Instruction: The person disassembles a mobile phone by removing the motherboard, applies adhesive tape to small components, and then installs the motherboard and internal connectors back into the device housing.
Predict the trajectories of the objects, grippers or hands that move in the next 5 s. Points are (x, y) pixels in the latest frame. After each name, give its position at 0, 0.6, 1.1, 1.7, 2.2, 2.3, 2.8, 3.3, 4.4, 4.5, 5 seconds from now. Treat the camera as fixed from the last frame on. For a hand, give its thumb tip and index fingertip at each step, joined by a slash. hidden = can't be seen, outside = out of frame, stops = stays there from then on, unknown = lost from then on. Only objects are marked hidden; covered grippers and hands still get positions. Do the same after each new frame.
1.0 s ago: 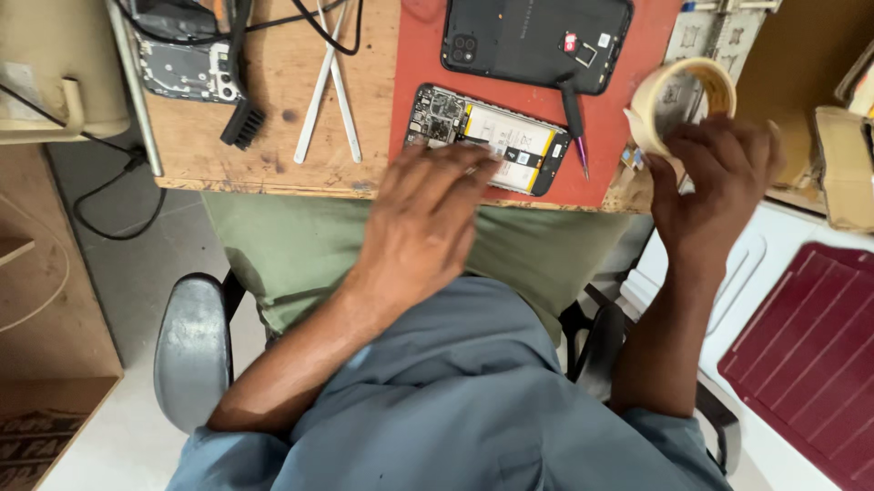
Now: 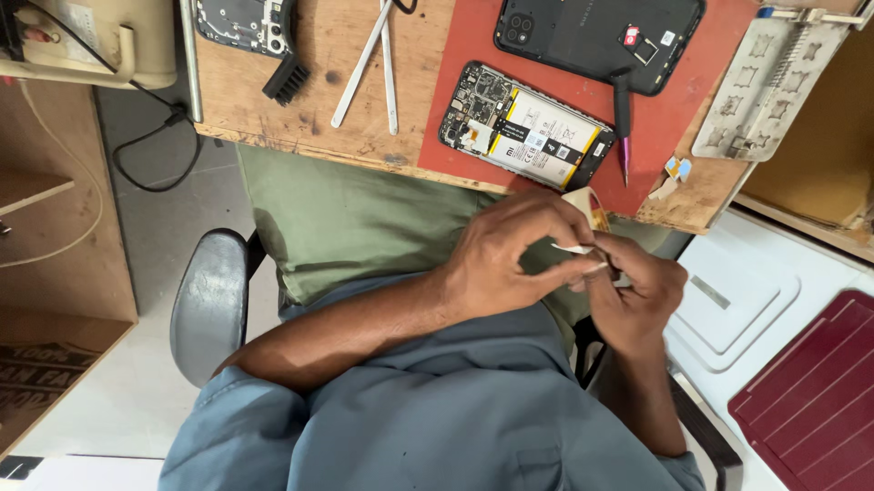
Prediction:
roll of masking tape: (590, 229) (766, 125) (767, 102) stops
small piece of masking tape: (574, 250) (434, 156) (478, 186) (538, 135) (494, 105) (493, 106) (496, 107) (493, 102) stops
left hand: (588, 260)/(565, 245) (433, 161)/(408, 167) (466, 180)/(452, 176) (471, 191)/(472, 159) (480, 202)/(486, 123) (481, 203)/(493, 126) (480, 197)/(496, 128) (484, 191)/(487, 113) (485, 179)/(484, 109) stops
right hand: (582, 246)/(586, 234) (714, 166)/(722, 160) (655, 158)/(690, 123) (542, 135)/(555, 132) (504, 101)/(526, 98) (502, 100)/(524, 97) (504, 98)/(531, 101) (501, 96)/(528, 99) stops

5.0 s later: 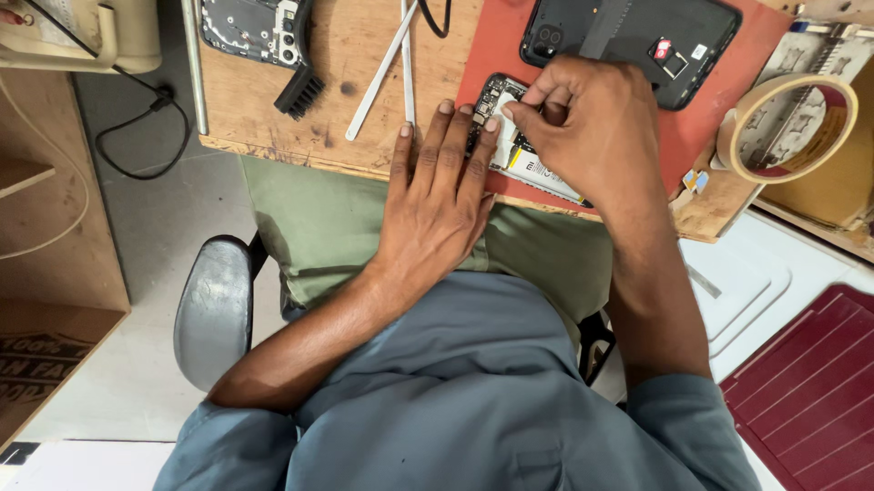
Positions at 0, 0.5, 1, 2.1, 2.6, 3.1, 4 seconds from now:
left hand: (491, 194)/(492, 122) (483, 190)/(503, 129) (490, 194)/(497, 129) (496, 202)/(487, 118) (473, 202)/(467, 119) stops
right hand: (514, 106)/(540, 107) (517, 103)/(548, 106) (500, 172)/(501, 90) (538, 161)/(569, 74) (551, 82)/outside (560, 65)/outside (602, 64)/(657, 30)

